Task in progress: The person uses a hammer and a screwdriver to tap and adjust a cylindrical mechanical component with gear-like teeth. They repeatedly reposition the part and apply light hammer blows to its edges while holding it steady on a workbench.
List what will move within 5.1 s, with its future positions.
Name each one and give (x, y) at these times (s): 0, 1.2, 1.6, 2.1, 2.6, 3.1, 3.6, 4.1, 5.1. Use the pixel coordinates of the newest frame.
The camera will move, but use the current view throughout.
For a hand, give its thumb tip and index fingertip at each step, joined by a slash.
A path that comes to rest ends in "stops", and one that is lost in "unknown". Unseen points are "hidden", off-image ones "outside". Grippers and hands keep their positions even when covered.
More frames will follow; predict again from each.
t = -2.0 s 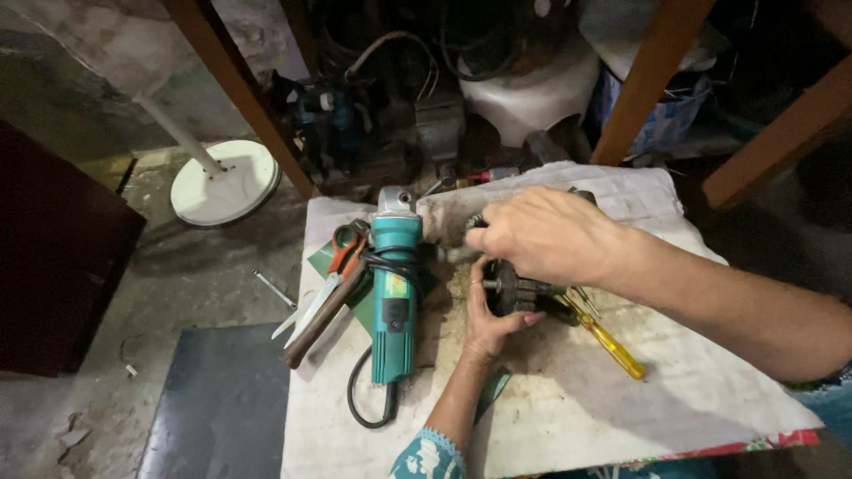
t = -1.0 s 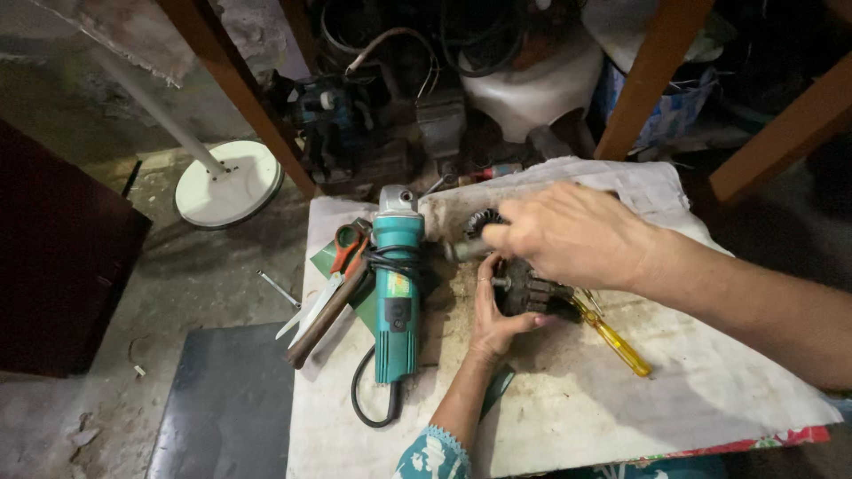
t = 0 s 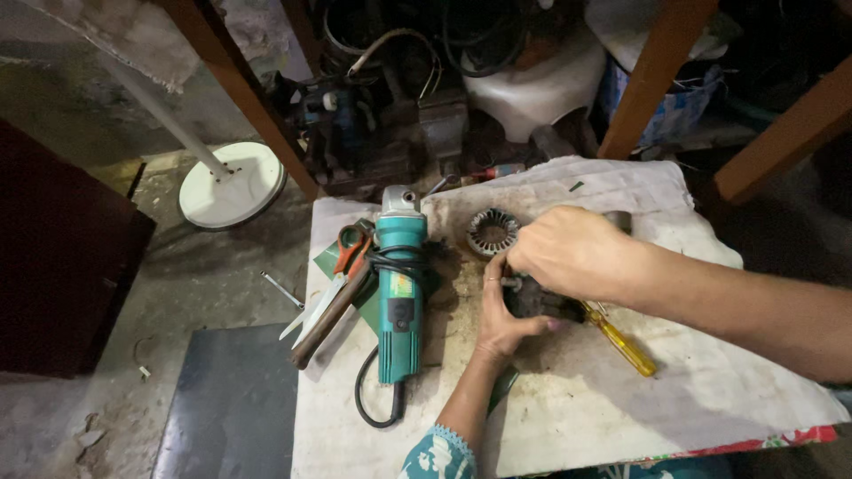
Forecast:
toothed cylindrical motor core with shaft: (532, 293) (532, 289) (521, 275) (521, 275) (508, 272) stops
dark metal bar with bent ends: (566, 243) (553, 242) (609, 199) (625, 265) (628, 268) (631, 268) (639, 265) (666, 246) (600, 286)
left hand: (549, 322)/(511, 250) (555, 322)/(513, 256) (544, 306)/(495, 244) (541, 307)/(496, 246) (521, 295)/(495, 253) (521, 298)/(471, 248) (538, 321)/(495, 251) (515, 311)/(492, 254) (514, 312)/(492, 260)
right hand: (536, 263)/(542, 264) (555, 255)/(530, 250) (593, 203)/(592, 179) (616, 265)/(625, 251) (612, 276)/(634, 264) (617, 271)/(637, 267) (631, 268)/(648, 258) (634, 247)/(643, 238) (601, 282)/(608, 274)

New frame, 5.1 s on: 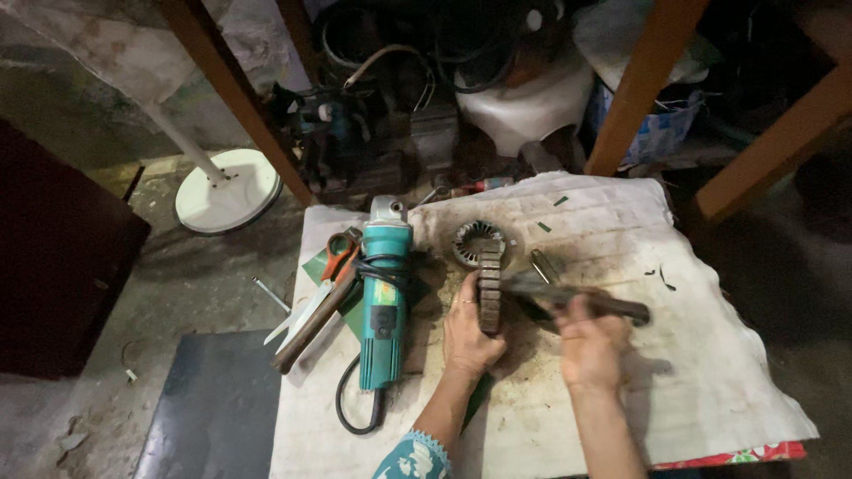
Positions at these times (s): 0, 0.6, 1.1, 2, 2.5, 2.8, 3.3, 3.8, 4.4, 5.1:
dark metal bar with bent ends: (580, 298) (598, 292) (609, 291) (556, 306) (545, 274) (539, 234) (488, 231) (478, 219) (449, 232) (489, 231)
right hand: (581, 295)/(588, 287) (593, 290)/(600, 284) (606, 286)/(612, 291) (539, 311)/(555, 303) (555, 294)/(560, 267) (512, 247)/(517, 234) (468, 250)/(463, 241) (449, 244)/(458, 227) (440, 253)/(447, 236) (498, 249)/(479, 241)

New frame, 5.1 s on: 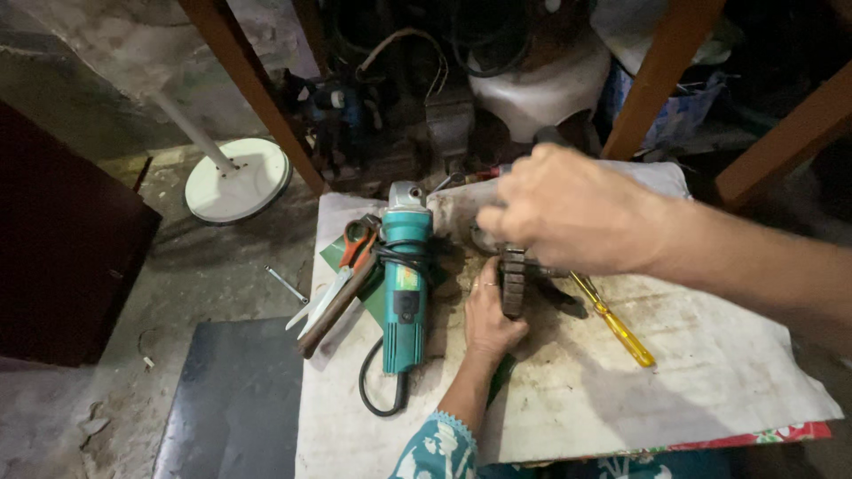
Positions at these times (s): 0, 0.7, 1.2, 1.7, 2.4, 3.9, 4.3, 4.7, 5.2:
dark metal bar with bent ends: (519, 213) (520, 218) (568, 230) (567, 230) (527, 196) (560, 222) (563, 217) (531, 212) (556, 223)
right hand: (528, 232)/(509, 223) (538, 230)/(518, 219) (559, 247)/(539, 244) (571, 238)/(540, 234) (557, 210)/(524, 194) (537, 232)/(520, 227) (539, 244)/(525, 227) (547, 221)/(514, 209) (555, 232)/(538, 226)

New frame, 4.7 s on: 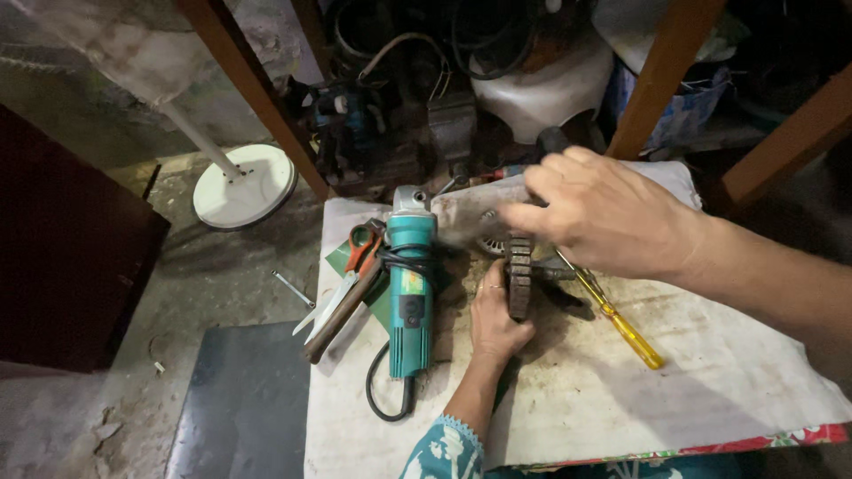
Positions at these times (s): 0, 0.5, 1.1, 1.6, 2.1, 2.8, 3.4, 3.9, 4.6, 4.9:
toothed cylindrical motor core with shaft: (520, 274) (520, 283) (517, 275) (519, 273) (540, 272) (531, 272) (518, 268) stops
dark metal bar with bent ends: (532, 217) (557, 228) (623, 225) (606, 260) (603, 261) (607, 257) (598, 230) (567, 229) (566, 240) (597, 232)
left hand: (525, 308)/(504, 261) (524, 305)/(503, 259) (526, 304)/(502, 258) (523, 301)/(503, 249) (545, 318)/(509, 260) (533, 297)/(506, 252) stops
right hand: (548, 226)/(515, 214) (556, 236)/(539, 231) (656, 215)/(648, 222) (613, 259)/(627, 259) (597, 271)/(619, 264) (601, 268)/(620, 264) (603, 244)/(608, 231) (572, 236)/(570, 222) (569, 264)/(564, 234) (610, 250)/(613, 230)

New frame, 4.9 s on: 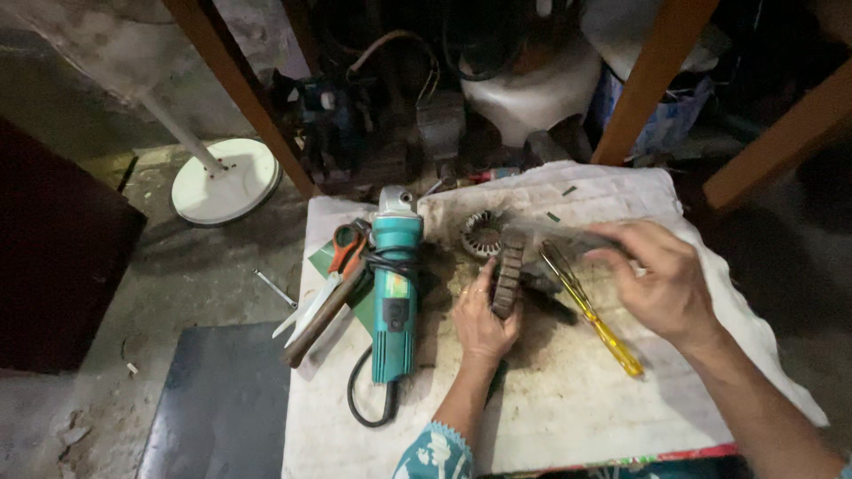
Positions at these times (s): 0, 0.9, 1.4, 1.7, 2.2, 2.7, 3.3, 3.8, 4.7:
dark metal bar with bent ends: (583, 239) (616, 269) (550, 236) (508, 226) (509, 232) (555, 239) (570, 209) (611, 258) (610, 265)
right hand: (596, 257)/(599, 237) (613, 272)/(622, 267) (506, 251)/(521, 238) (482, 247)/(504, 231) (510, 255)/(505, 231) (535, 248)/(545, 243) (585, 222)/(600, 205) (625, 265)/(634, 259) (568, 262)/(584, 257)

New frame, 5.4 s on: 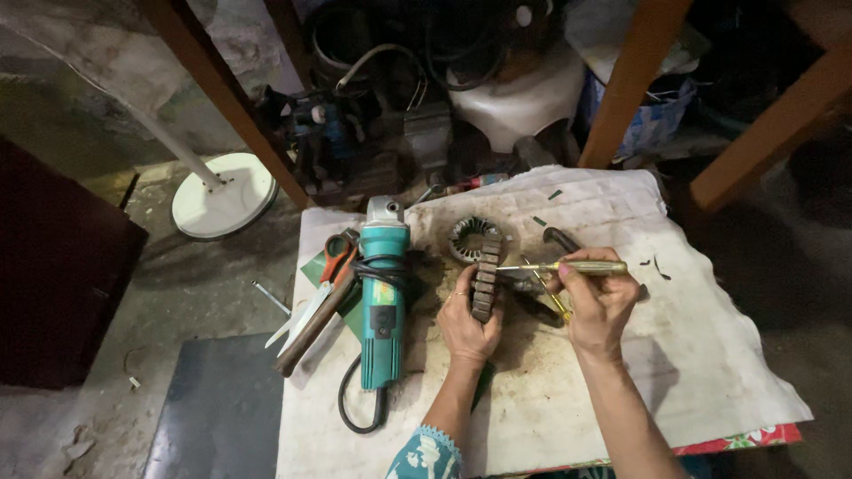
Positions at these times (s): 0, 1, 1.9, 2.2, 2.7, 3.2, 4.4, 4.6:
toothed cylindrical motor core with shaft: (486, 279) (489, 280) (495, 284) (497, 280) (493, 277) (494, 276) (507, 276) (493, 278)
small olive-handled screwdriver: (570, 267) (577, 272) (571, 268) (557, 267) (544, 309) (548, 276) (550, 274) (534, 274)
left hand: (498, 296)/(477, 263) (500, 297)/(479, 264) (525, 313)/(462, 274) (519, 311)/(479, 273) (507, 314)/(478, 267) (503, 313)/(480, 269) (524, 311)/(487, 285) (515, 306)/(475, 280)
right hand: (565, 266)/(569, 261) (570, 272)/(576, 259) (537, 297)/(550, 270) (547, 294)/(547, 267) (550, 321)/(556, 303) (568, 289)/(560, 269) (569, 280)/(562, 265) (546, 279)/(539, 263)

